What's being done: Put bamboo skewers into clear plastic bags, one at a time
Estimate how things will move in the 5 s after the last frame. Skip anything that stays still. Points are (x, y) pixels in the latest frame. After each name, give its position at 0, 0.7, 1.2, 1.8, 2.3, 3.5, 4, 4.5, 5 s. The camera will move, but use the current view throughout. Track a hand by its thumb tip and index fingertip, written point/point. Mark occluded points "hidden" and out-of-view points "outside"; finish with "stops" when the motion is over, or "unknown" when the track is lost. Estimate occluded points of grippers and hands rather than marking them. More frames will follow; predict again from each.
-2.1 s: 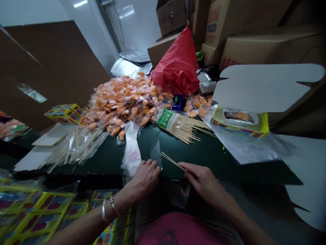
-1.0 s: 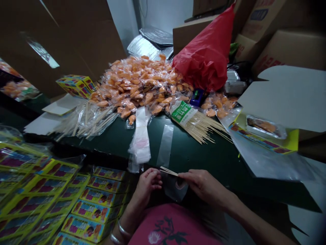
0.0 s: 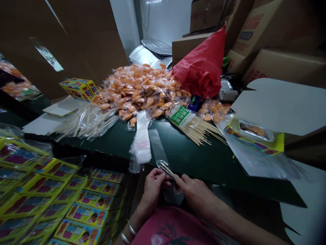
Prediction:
small bunch of bamboo skewers: (170, 171) (175, 149) (173, 118) (171, 140) (154, 132) (191, 156) (191, 165) (180, 164) (171, 173)
narrow clear plastic bag: (158, 148) (165, 141) (171, 116) (171, 141) (153, 130) (189, 155) (189, 162) (180, 161) (171, 172)
left hand: (168, 173)/(164, 175) (179, 157)/(174, 159) (165, 141)/(163, 141) (163, 172)/(167, 173) (140, 150)/(138, 143) (174, 123)/(174, 129) (137, 120)/(139, 122) (153, 178)/(155, 175) (170, 144)/(169, 143)
right hand: (186, 187)/(173, 180) (190, 143)/(187, 137) (169, 116)/(169, 119) (168, 143)/(162, 144) (158, 128)/(156, 129) (180, 126)/(175, 135) (183, 133)/(176, 140) (180, 131)/(182, 131) (183, 144)/(182, 146)

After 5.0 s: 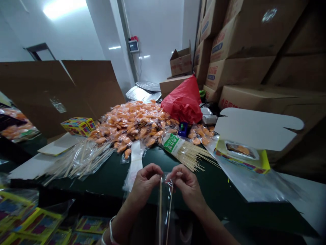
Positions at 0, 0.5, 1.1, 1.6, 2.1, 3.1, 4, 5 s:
small bunch of bamboo skewers: (164, 211) (162, 205) (83, 155) hidden hidden hidden hidden hidden
narrow clear plastic bag: (165, 210) (163, 202) (84, 153) hidden hidden hidden hidden hidden
small bunch of bamboo skewers: hidden hidden hidden hidden (223, 167) (182, 164) (176, 165) (158, 166)
left hand: (161, 177)/(161, 176) (159, 184)/(158, 181) (92, 161)/(84, 158) (143, 179)/(140, 167) (216, 207)/(216, 200) (183, 162)/(181, 160) (175, 173)/(180, 174) (128, 174)/(128, 176)
right hand: (173, 176)/(173, 179) (159, 181)/(163, 177) (186, 169)/(185, 169) (201, 158)/(202, 162) (237, 178)/(240, 191) (198, 181)/(193, 195) (171, 170)/(170, 170) (156, 168)/(161, 175)

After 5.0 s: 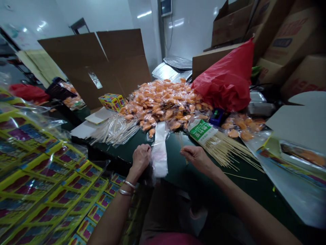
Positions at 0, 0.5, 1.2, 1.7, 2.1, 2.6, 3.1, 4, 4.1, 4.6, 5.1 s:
small bunch of bamboo skewers: (183, 150) (168, 151) (164, 152) (170, 155) (177, 157) (175, 157) (177, 151) (168, 150) (168, 146) (176, 141) (185, 143)
narrow clear plastic bag: (152, 158) (156, 159) (156, 152) (165, 151) (174, 153) (173, 155) (176, 154) (167, 152) (167, 148) (175, 141) (184, 143)
left hand: (151, 150)/(151, 152) (157, 157)/(156, 154) (160, 159)/(160, 154) (179, 163)/(177, 160) (197, 170)/(196, 170) (184, 166)/(182, 175) (184, 177)/(177, 180) (175, 167)/(173, 172) (174, 168)/(171, 173) (155, 171)/(154, 172) (169, 136)/(178, 141)
right hand: (181, 151)/(185, 159) (176, 157)/(170, 155) (174, 158)/(170, 158) (179, 165)/(175, 160) (179, 160)/(181, 149) (183, 155)/(187, 163) (188, 156)/(184, 156) (174, 154)/(172, 155) (174, 149)/(173, 150) (194, 134)/(193, 137) (198, 152)/(194, 150)

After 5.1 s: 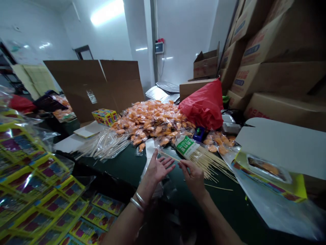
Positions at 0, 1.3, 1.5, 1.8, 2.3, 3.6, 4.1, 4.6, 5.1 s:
small bunch of bamboo skewers: (171, 157) (176, 182) (167, 190) (170, 186) (187, 214) (184, 213) (181, 214) (181, 207) (181, 208)
narrow clear plastic bag: (170, 156) (176, 175) (174, 181) (169, 184) (186, 210) (183, 211) (181, 212) (182, 207) (182, 209)
left hand: (157, 151)/(166, 155) (173, 211)/(173, 209) (162, 200)/(161, 204) (167, 177)/(164, 177) (172, 174)/(173, 176) (161, 198)/(165, 201) (166, 173)/(168, 178) (149, 201)/(156, 206) (179, 185)/(178, 184)
right hand: (182, 164)/(179, 162) (172, 185)/(173, 191) (169, 226)/(168, 230) (170, 197)/(168, 199) (178, 179)/(177, 183) (177, 181)/(175, 190) (179, 189)/(173, 192) (183, 182)/(181, 185) (182, 186)/(181, 187)

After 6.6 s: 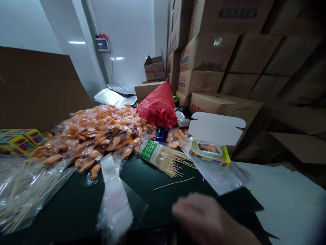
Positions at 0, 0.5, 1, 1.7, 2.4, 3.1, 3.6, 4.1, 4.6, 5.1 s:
single bamboo skewer: (174, 183) (174, 183) (174, 183) (172, 184) (142, 208) hidden hidden hidden hidden hidden
small bunch of bamboo skewers: hidden hidden (179, 160) (170, 217) (154, 210) (150, 187) (160, 185) (153, 201) (152, 208) (136, 232)
narrow clear plastic bag: hidden hidden hidden hidden hidden hidden (117, 222) outside (122, 244) outside
right hand: (191, 199)/(189, 202) (175, 163)/(176, 163) (190, 167)/(190, 171) (189, 183)/(188, 186) (168, 212)/(169, 217) (150, 182)/(150, 187) (157, 180)/(158, 184) (157, 202)/(158, 210) (154, 207)/(159, 217) (133, 235)/outside

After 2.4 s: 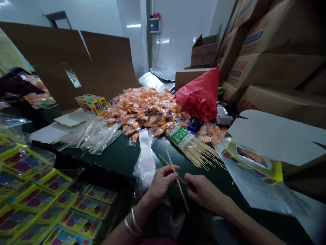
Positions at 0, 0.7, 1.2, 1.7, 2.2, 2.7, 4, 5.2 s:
small bunch of bamboo skewers: (177, 180) (179, 161) (187, 164) (177, 173) (175, 179) (160, 188) (153, 206) (169, 203)
narrow clear plastic bag: hidden hidden (147, 175) (144, 188) (149, 189) (133, 190) (139, 186) (133, 183)
left hand: (179, 172)/(180, 170) (171, 169)/(176, 167) (167, 191)/(168, 180) (156, 201)/(155, 196) (159, 190)/(160, 200) (141, 194)/(136, 191) (145, 198)/(143, 193) (128, 186)/(130, 179)
right hand: (189, 187)/(189, 191) (180, 158)/(178, 162) (186, 159)/(185, 163) (181, 176)/(180, 182) (176, 178)/(179, 187) (158, 188)/(162, 198) (152, 209)/(155, 222) (163, 188)/(162, 191)

